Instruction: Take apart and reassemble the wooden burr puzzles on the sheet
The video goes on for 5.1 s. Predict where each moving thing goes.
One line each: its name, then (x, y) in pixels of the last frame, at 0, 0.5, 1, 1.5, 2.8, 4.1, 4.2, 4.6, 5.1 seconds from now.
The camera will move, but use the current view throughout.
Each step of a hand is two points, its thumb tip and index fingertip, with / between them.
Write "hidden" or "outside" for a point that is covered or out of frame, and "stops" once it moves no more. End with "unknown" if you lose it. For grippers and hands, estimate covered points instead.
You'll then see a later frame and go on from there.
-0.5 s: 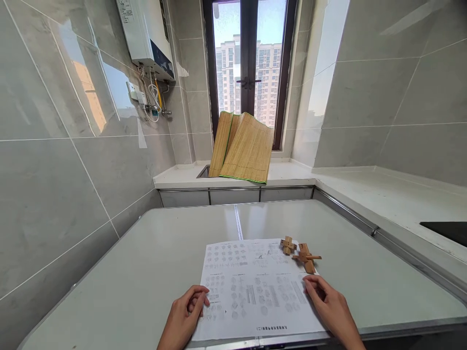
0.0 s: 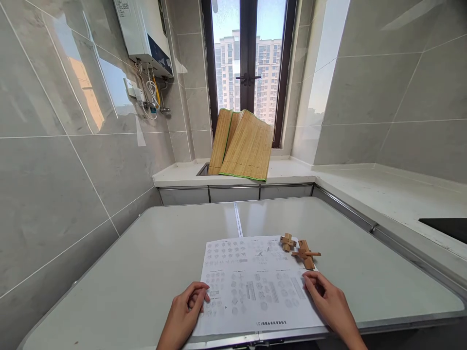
small wooden burr puzzle: (287, 243) (287, 243) (287, 243) (287, 243) (265, 244) (252, 252) (252, 252) (252, 254) (251, 259)
left hand: (207, 290)/(210, 293) (207, 289)/(210, 292) (208, 289)/(211, 293) (209, 288)/(210, 294) (229, 270)/(229, 270) (262, 262)/(259, 252) (260, 258)/(259, 254) (263, 263)/(255, 246) (266, 272)/(256, 251)
right hand: (306, 281)/(304, 281) (306, 281)/(305, 281) (296, 277)/(295, 278) (274, 245)/(282, 233) (270, 243)/(268, 248) (263, 253)/(265, 261) (262, 256)/(263, 259) (261, 256)/(256, 252) (262, 259)/(256, 255)

